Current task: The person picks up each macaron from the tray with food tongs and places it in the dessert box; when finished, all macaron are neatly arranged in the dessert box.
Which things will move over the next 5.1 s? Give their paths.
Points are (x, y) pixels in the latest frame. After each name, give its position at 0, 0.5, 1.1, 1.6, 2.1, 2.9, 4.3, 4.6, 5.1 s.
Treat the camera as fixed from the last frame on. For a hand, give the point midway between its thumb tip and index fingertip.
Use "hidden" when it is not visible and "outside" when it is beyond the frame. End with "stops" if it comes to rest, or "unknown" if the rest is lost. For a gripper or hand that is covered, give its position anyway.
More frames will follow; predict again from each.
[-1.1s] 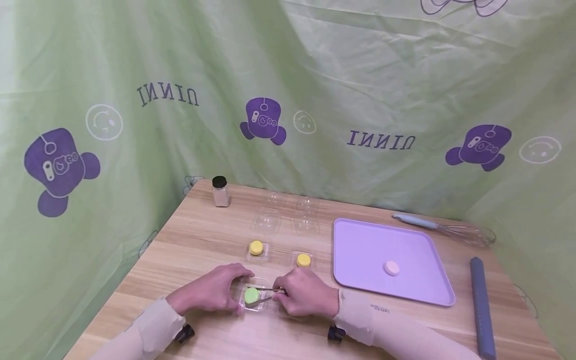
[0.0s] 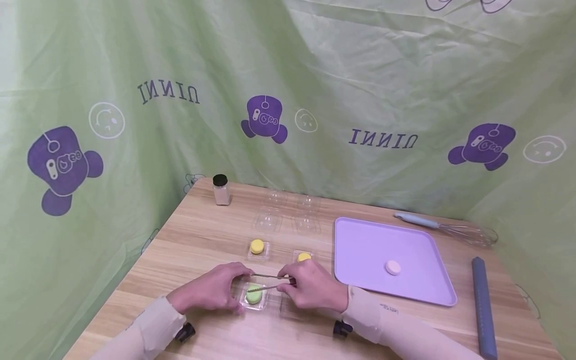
metal food tongs: (275, 282) (287, 261) (309, 243) (332, 232) (353, 229) (376, 225) (409, 256) (408, 267) (407, 273)
left hand: (248, 294) (248, 294) (244, 291) (261, 282) (286, 293) (293, 300) stops
right hand: (277, 286) (290, 268) (313, 250) (336, 239) (356, 234) (379, 231) (414, 262) (414, 275) (414, 282)

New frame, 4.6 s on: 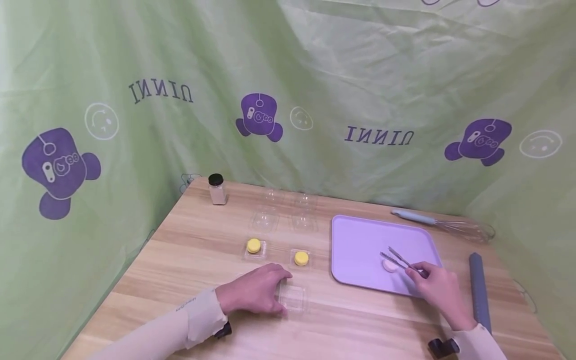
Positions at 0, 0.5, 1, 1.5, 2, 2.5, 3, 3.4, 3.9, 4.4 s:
metal food tongs: (405, 264) (404, 270) (404, 271) (412, 259) (416, 240) (407, 226) (374, 224) (347, 233) (329, 250) (321, 272)
pink macaron: (390, 265) (389, 264) (390, 264) (398, 249) (402, 228) (392, 210) (356, 209) (329, 221) (310, 240) (301, 265)
right hand: (411, 273) (411, 279) (412, 281) (417, 267) (422, 249) (412, 233) (378, 230) (352, 240) (333, 256) (325, 277)

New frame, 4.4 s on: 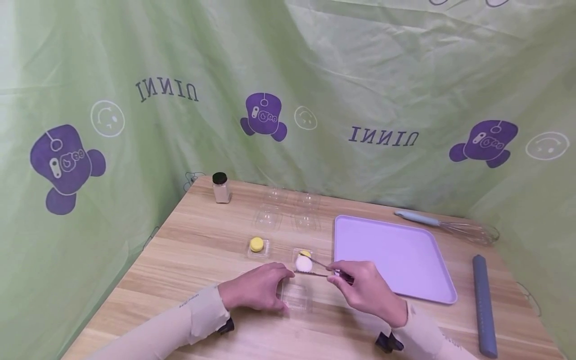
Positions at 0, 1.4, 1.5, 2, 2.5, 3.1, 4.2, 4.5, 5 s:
metal food tongs: (324, 271) (315, 295) (315, 295) (323, 283) (351, 238) (404, 211) (449, 243) (450, 248) (450, 250)
pink macaron: (304, 264) (296, 296) stops
right hand: (328, 277) (319, 299) (320, 299) (329, 289) (357, 249) (414, 219) (455, 253) (455, 261) (456, 266)

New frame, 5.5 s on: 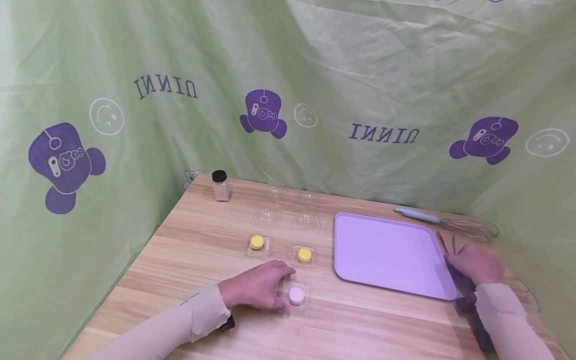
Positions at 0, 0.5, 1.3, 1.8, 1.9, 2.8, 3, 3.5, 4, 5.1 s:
left hand: (291, 293) (289, 270) (265, 166) (265, 167) (265, 168) (265, 185) (266, 187) (268, 191) (268, 187) (268, 181)
right hand: (457, 263) (459, 228) (363, 150) (304, 160) (299, 165) (283, 187) (283, 188) (283, 190) (281, 189) (282, 182)

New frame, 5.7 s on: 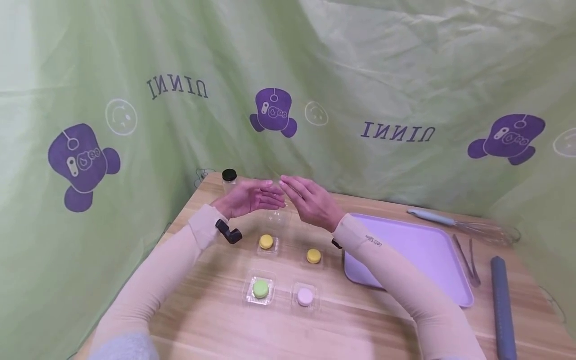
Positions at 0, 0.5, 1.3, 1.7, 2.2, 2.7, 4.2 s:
clear plastic dessert box lid: (275, 193) (278, 205) (270, 233) (268, 237) (267, 239) stops
left hand: (278, 189) (272, 201) (267, 233) (264, 238) (263, 240) (263, 243) (263, 218)
right hand: (287, 190) (291, 195) (276, 235) (272, 239) (272, 240) (273, 243) (273, 228)

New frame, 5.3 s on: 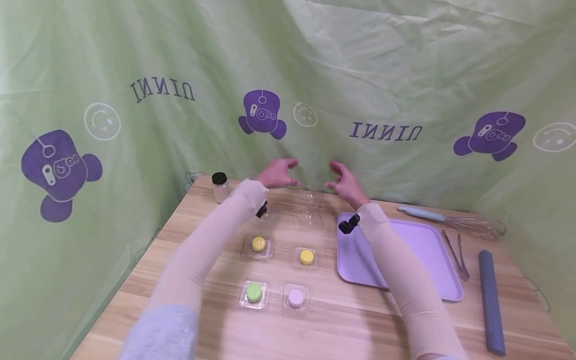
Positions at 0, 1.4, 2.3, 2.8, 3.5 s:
clear plastic dessert box lid: (310, 198) (309, 199) (312, 191) (315, 176) (311, 190)
left hand: (299, 173) (302, 199) (305, 196) (301, 167) (309, 185)
right hand: (329, 173) (317, 196) (319, 189) (328, 177) (322, 187)

